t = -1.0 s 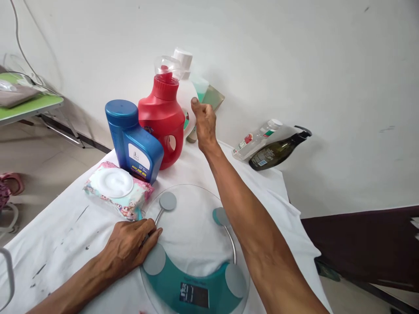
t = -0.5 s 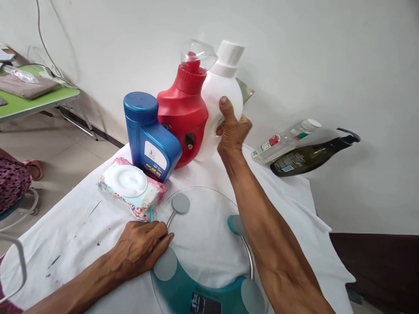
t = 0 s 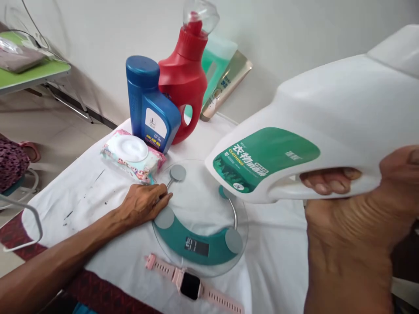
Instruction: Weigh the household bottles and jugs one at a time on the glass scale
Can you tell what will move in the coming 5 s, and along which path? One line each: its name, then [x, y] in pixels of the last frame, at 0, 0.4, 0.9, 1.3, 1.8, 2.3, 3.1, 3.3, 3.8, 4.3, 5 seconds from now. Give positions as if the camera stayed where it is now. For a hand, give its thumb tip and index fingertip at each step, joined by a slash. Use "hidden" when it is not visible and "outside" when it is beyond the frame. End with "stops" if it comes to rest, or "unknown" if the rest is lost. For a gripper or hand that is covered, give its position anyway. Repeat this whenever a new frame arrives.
white detergent jug with green label: [321, 135] [299, 188] [307, 187] [302, 174] [302, 174] [302, 174] [298, 191] [340, 173] [337, 146] [329, 138] [329, 138]
right hand: [379, 135]/[366, 180] [386, 237]/[358, 273] outside/[336, 264] [303, 235]/[275, 241] [283, 228]/[266, 243] [276, 227]/[264, 241] [361, 225]/[330, 249] outside/[372, 224] [410, 149]/[361, 158] unknown

